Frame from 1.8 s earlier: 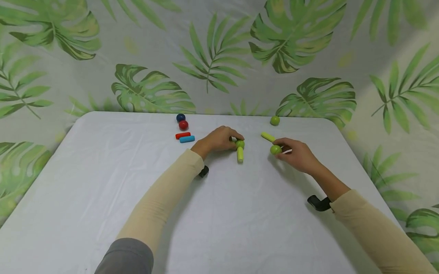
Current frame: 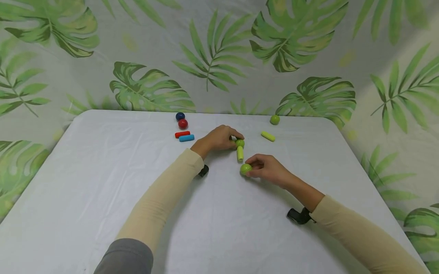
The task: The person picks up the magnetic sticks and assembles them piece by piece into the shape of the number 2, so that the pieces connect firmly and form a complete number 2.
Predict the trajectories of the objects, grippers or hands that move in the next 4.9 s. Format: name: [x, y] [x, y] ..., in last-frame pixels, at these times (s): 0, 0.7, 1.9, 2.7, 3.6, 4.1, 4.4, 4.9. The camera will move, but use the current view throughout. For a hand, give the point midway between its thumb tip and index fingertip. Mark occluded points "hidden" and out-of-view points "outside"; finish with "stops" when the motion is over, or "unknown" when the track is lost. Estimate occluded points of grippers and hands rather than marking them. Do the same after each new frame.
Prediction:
left hand: [243, 143] [243, 143] [245, 143] [245, 141] [230, 141] [210, 141] [187, 146] [177, 137]

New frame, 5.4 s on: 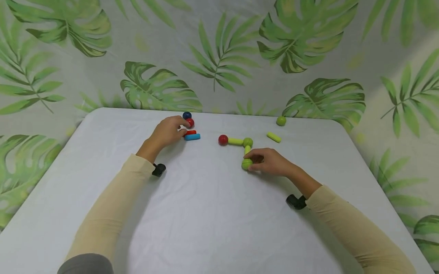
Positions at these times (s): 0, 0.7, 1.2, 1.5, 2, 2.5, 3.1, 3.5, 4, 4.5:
red magnetic stick: [190, 132] [183, 133] [180, 134] [182, 132] [178, 134] [177, 144] [194, 150] [202, 157] [213, 160] [226, 161]
left hand: [192, 130] [179, 135] [180, 131] [186, 132] [183, 135] [182, 144] [199, 152] [208, 157] [220, 161] [230, 161]

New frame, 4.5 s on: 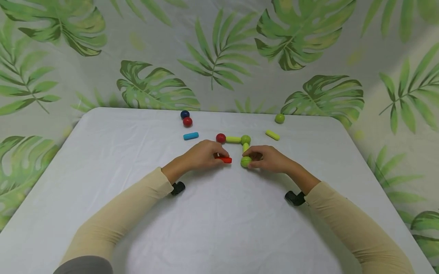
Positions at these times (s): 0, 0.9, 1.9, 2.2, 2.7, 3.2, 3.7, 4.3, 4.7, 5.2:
red magnetic stick: [224, 160] [231, 161] stops
left hand: [229, 160] [236, 161] [238, 161] [238, 161] [237, 161] [211, 146] [188, 141] [185, 127] [190, 124] [192, 126]

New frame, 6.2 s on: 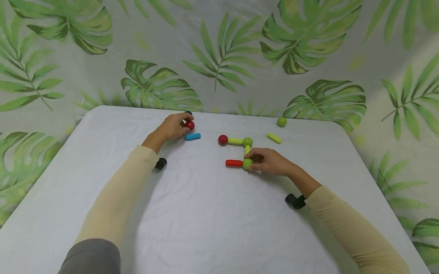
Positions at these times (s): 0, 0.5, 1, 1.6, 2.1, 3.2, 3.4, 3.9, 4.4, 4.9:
red magnetic ball: [190, 126] [195, 136] [192, 146] [203, 155] [213, 159] [219, 163] stops
left hand: [195, 125] [200, 137] [198, 148] [208, 156] [217, 159] [224, 162] stops
right hand: [249, 164] [249, 163] [249, 163] [249, 163] [249, 164] [249, 163] [249, 163] [249, 162] [254, 157] [274, 139]

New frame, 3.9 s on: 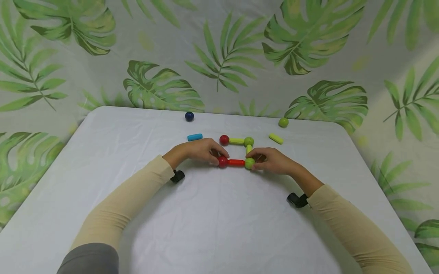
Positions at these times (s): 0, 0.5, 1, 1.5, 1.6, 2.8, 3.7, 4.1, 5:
lime green magnetic stick: [276, 139] [276, 139] [276, 139] [276, 139] [275, 138] [282, 150] [239, 182] [232, 178] [226, 173]
right hand: [251, 163] [256, 158] [276, 140] [277, 135] [277, 136] [283, 151] [241, 180] [235, 176] [228, 171]

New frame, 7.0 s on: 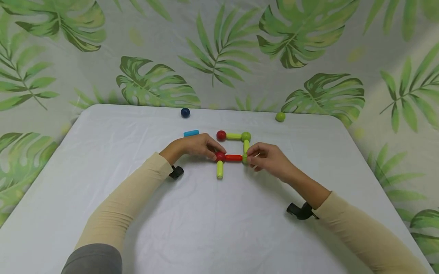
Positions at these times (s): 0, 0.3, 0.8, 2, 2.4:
right hand: [249, 157] [268, 140] [289, 124] [288, 115] [282, 118]

